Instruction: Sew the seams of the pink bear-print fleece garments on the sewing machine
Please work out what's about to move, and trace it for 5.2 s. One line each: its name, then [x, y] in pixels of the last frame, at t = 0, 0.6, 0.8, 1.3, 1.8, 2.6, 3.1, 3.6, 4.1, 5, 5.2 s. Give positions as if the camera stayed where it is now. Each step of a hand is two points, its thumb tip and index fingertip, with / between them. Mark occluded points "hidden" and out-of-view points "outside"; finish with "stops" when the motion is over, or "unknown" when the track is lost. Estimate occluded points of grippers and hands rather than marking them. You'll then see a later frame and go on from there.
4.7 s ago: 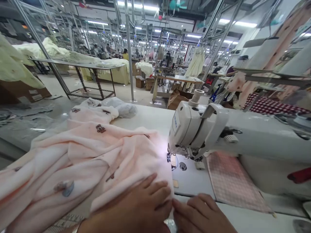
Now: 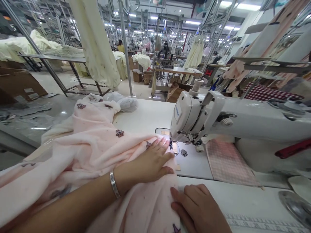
pink bear-print fleece garment: [100, 159] [108, 154] [109, 151] [107, 145] [104, 146] [99, 140] [101, 142] [100, 142] [100, 141] [103, 140] [104, 139]
left hand: [173, 171]/[173, 158] [171, 166]/[173, 163] [170, 158]/[171, 158] [166, 145]/[165, 148] [163, 147]/[165, 144] [164, 128]/[166, 125] [163, 163]/[162, 164] [160, 167]/[160, 169] [164, 154]/[164, 153] [166, 153]/[167, 148] [167, 156]/[169, 149]
right hand: [178, 201]/[172, 193] [178, 205]/[170, 198] [177, 190]/[169, 185] [175, 172]/[169, 167] [176, 174]/[169, 169] [183, 154]/[179, 150] [181, 161]/[176, 161] [168, 166]/[164, 168] [186, 155]/[182, 152] [172, 163]/[170, 161] [173, 164]/[171, 164]

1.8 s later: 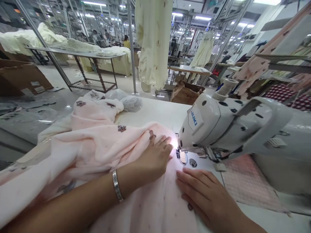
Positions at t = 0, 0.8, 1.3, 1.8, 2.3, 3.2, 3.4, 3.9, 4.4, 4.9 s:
pink bear-print fleece garment: [104, 152] [100, 144] [100, 148] [100, 147] [100, 146] [104, 145] [105, 143] [105, 140] [106, 141] [107, 137]
left hand: [170, 155]/[172, 152] [171, 133]/[174, 129] [171, 177]/[170, 178] [167, 182]/[167, 183] [171, 165]/[172, 163] [174, 164]/[175, 158] [175, 168]/[177, 158] [180, 165]/[177, 168] [179, 167]/[175, 169] [168, 149]/[172, 153]
right hand: [188, 193]/[178, 185] [194, 167]/[189, 161] [192, 176]/[186, 175] [178, 182]/[172, 183] [198, 168]/[192, 163] [181, 177]/[179, 174] [183, 179]/[180, 177] [184, 177]/[179, 177] [195, 162]/[189, 161] [190, 161]/[188, 156]

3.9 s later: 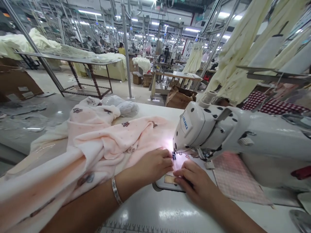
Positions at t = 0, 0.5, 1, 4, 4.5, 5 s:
pink bear-print fleece garment: [102, 146] [104, 147] [104, 143] outside stops
pink bear-print fleece garment: hidden hidden hidden [103, 111] [16, 123] hidden
left hand: [174, 166]/[172, 170] [174, 168]/[171, 171] [164, 152]/[167, 155] unknown
right hand: [179, 177]/[174, 178] [188, 162]/[183, 162] [184, 162]/[182, 157] unknown

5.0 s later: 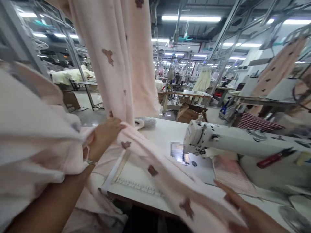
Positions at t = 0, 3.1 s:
pink bear-print fleece garment: [39, 139] [126, 164]
narrow pink bear-print fleece piece: [173, 184] [257, 191]
left hand: [124, 124]/[121, 125] [161, 180]/[165, 164]
right hand: [227, 218]/[216, 189] [254, 206]/[250, 205]

